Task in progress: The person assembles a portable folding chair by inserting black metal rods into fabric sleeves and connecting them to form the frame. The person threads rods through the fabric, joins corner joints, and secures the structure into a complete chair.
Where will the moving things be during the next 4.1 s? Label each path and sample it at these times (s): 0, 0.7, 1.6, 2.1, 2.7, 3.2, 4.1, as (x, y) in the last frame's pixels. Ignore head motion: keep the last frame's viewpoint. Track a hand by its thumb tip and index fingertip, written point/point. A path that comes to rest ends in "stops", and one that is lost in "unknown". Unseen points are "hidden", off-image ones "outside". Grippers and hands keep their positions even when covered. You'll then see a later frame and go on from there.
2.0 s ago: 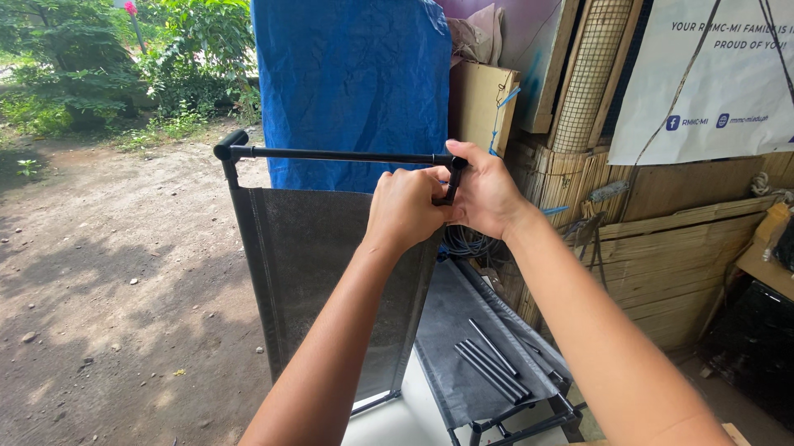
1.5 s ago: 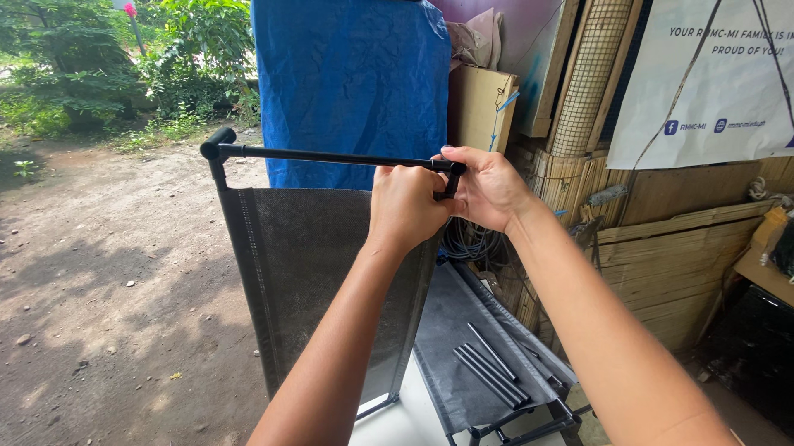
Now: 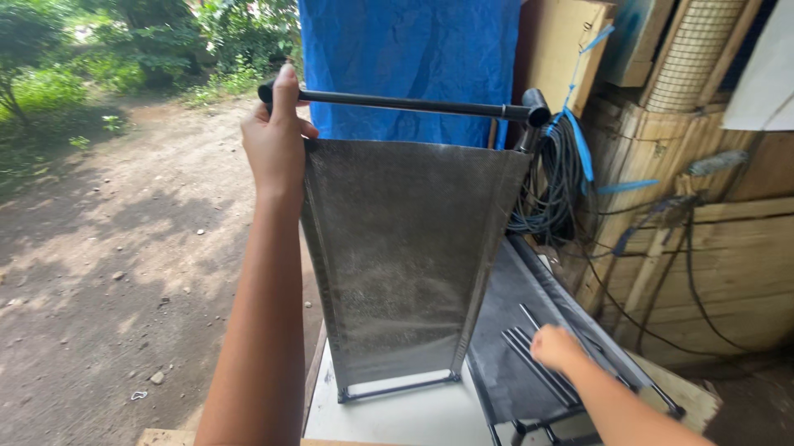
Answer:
gray fabric panel with black tube frame: (403, 254) (408, 250) (416, 269) (424, 270) (429, 262) (416, 246) (357, 236)
short black metal rod: (543, 359) (532, 340) (625, 166) (653, 156) (635, 142) (624, 130) (619, 125)
left hand: (287, 73)/(308, 99) (292, 74)/(307, 99) (309, 57)/(311, 17) (527, 71)/(491, 101) (530, 59)/(499, 93) (517, 40)/(484, 70) (490, 73)/(487, 98)
right hand: (536, 352)/(534, 351) (542, 363)/(540, 360) (579, 208)/(598, 174) (583, 199)/(599, 161) (568, 189)/(583, 129) (574, 173)/(574, 137) (565, 153)/(563, 132)

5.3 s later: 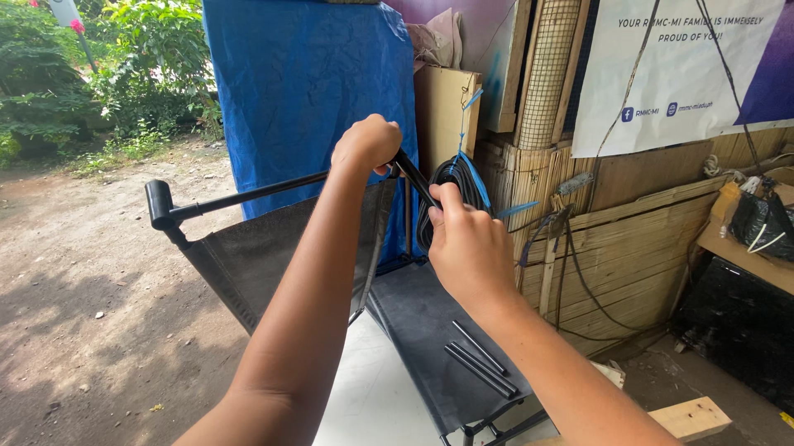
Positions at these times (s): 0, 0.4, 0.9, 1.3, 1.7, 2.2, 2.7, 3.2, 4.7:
gray fabric panel with black tube frame: (283, 258) (279, 257) (269, 260) (268, 259) (264, 261) (267, 260) (265, 260) (276, 256) (345, 274)
short black metal rod: (418, 183) (420, 191) (405, 184) (407, 186) (402, 182) (399, 181) (409, 190) (414, 190) (466, 155)
left hand: (390, 125)/(389, 154) (386, 131)/(386, 156) (368, 116)/(371, 149) (372, 123)/(377, 157) (376, 122)/(374, 153) (377, 119)/(378, 152) (380, 124)/(381, 157) (396, 128)/(391, 162) (251, 142)/(269, 145)
right hand: (433, 209)/(435, 191) (441, 199)/(426, 195) (417, 209)/(425, 192) (423, 199)/(429, 196) (418, 195)/(421, 200) (412, 202)/(407, 178) (429, 195)/(413, 182) (417, 210)/(423, 188) (480, 155)/(465, 148)

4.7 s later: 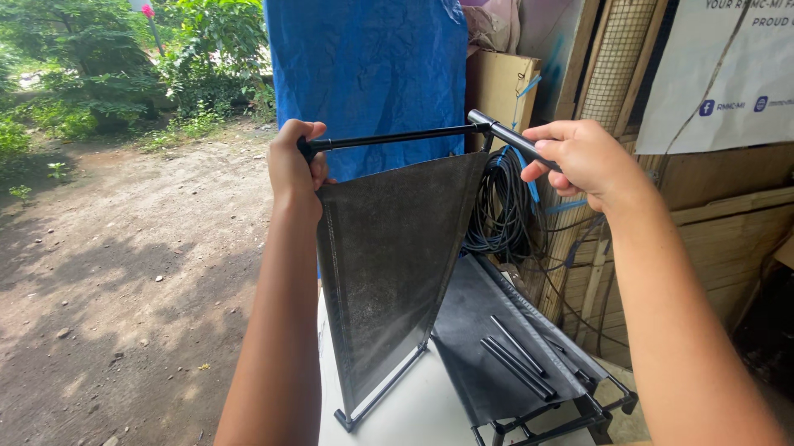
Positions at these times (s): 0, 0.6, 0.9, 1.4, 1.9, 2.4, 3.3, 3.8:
gray fabric panel with black tube frame: (391, 260) (385, 264) (382, 266) (374, 258) (378, 259) (350, 244) (370, 262) (369, 253)
short black metal rod: (524, 145) (518, 144) (506, 144) (498, 146) (491, 135) (490, 145) (504, 155) (495, 149)
left hand: (308, 124)/(324, 128) (270, 127)/(296, 144) (273, 148)/(311, 200) (271, 107)/(302, 167) (242, 117)/(216, 123) (468, 107)/(463, 123) (274, 79)/(220, 67) (271, 125)/(288, 139)
right hand: (540, 145)/(523, 137) (534, 145)/(521, 137) (524, 147)/(508, 134) (518, 150)/(505, 136) (509, 142)/(500, 127) (493, 152)/(493, 137) (511, 150)/(497, 139) (521, 182)/(511, 194)

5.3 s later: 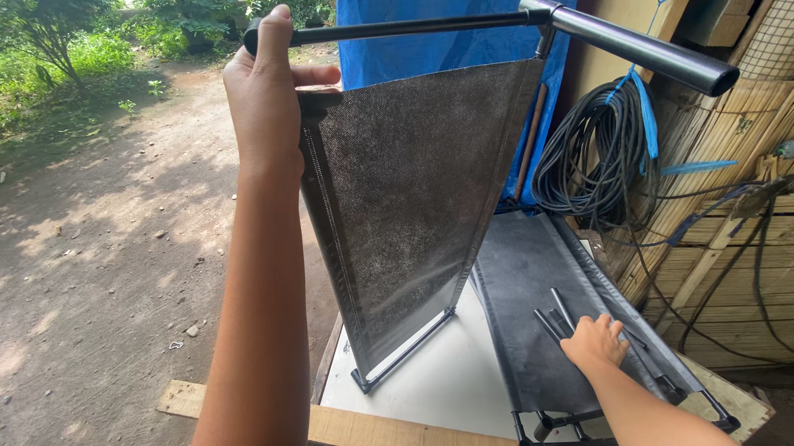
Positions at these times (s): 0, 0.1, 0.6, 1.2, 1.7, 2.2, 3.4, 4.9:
gray fabric panel with black tube frame: (403, 204) (404, 205) (409, 214) (435, 220) (453, 196) (457, 180) (447, 158) (457, 179)
short black metal rod: (639, 50) (640, 51) (653, 57) (783, 66) (768, 95) (706, 54) (663, 84) (693, 110)
short black metal rod: (562, 325) (569, 318) (585, 275) hidden hidden hidden hidden hidden
left hand: (280, 15)/(294, 29) (281, 20)/(280, 17) (294, 15)/(301, 28) outside outside outside/(422, 8) outside/(408, 9) outside/(433, 11)
right hand: (566, 343)/(584, 330) (571, 334)/(591, 322) (569, 278)/(589, 276) (468, 132)/(484, 72) (492, 68)/(483, 34) (490, 73)/(485, 50) (540, 97)/(485, 103) (517, 111)/(499, 76)

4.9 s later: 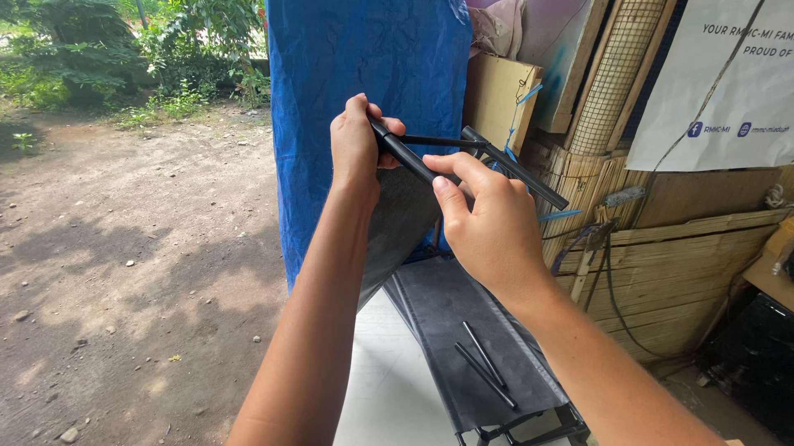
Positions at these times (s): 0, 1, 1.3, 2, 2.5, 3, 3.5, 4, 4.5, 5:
gray fabric panel with black tube frame: (397, 221) (352, 262) (354, 263) (372, 253) (381, 241) (391, 235) (403, 211) (406, 217) (428, 216) (380, 220)
short black metal rod: (526, 177) (477, 129) (479, 130) (500, 132) (531, 85) (469, 85) (418, 85) (412, 112) (412, 169) hidden
short black metal rod: (422, 167) (276, 158) (277, 156) (308, 119) (294, 80) (279, 38) (307, 91) (308, 118) hidden hidden
left hand: (356, 98)/(376, 113) (231, 98)/(256, 111) (235, 97)/(260, 112) (310, 243)/(310, 244) (302, 246)/(304, 264) (318, 213)/(323, 233) (332, 190)/(332, 197) (335, 190)/(338, 193) (251, 140)/(320, 190) (217, 82)/(273, 118)
right hand: (436, 181)/(424, 161) (481, 138)/(485, 129) (486, 135)/(488, 127) (510, 137)/(513, 130) (556, 92)/(569, 86) (470, 236)/(472, 257) (472, 195)/(461, 205) (474, 202)/(467, 196) (471, 214)/(461, 222) (473, 156)/(459, 190)

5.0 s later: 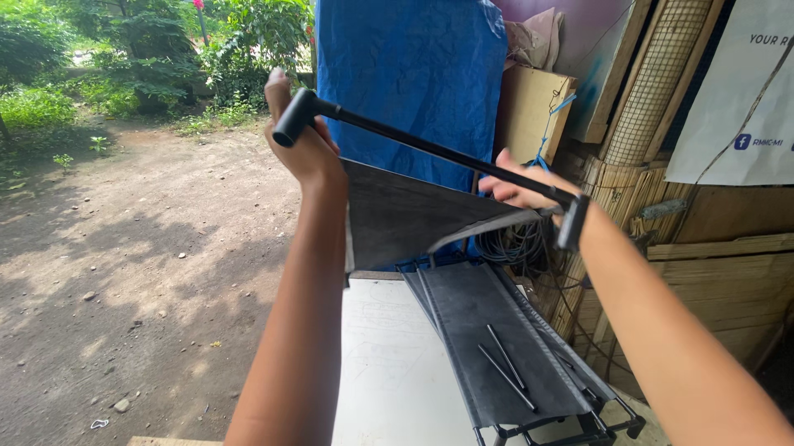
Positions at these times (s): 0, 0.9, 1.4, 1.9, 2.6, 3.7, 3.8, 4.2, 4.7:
gray fabric panel with black tube frame: (409, 211) (386, 232) (418, 275) (403, 280) (393, 262) (393, 228) (393, 225) (405, 240) (416, 260)
pair of short black metal rods: (506, 368) (506, 368) (506, 368) (506, 368) (506, 368) (487, 335) (489, 298) (521, 188) (553, 173)
left hand: (270, 80)/(316, 113) (506, 191)/(480, 147) (449, 182)/(456, 171) (414, 169)/(400, 141) (380, 126)/(366, 115) (353, 131)/(342, 122) (350, 135)/(345, 127) (364, 137)/(369, 146) (385, 138)/(383, 169)
right hand: (502, 152)/(487, 187) (512, 85)/(497, 93) (434, 146)/(418, 119) (393, 308)/(406, 294) (455, 297)/(452, 285) (502, 368)/(502, 346) (488, 328)/(500, 314) (482, 181)/(460, 186) (482, 155)/(471, 157)

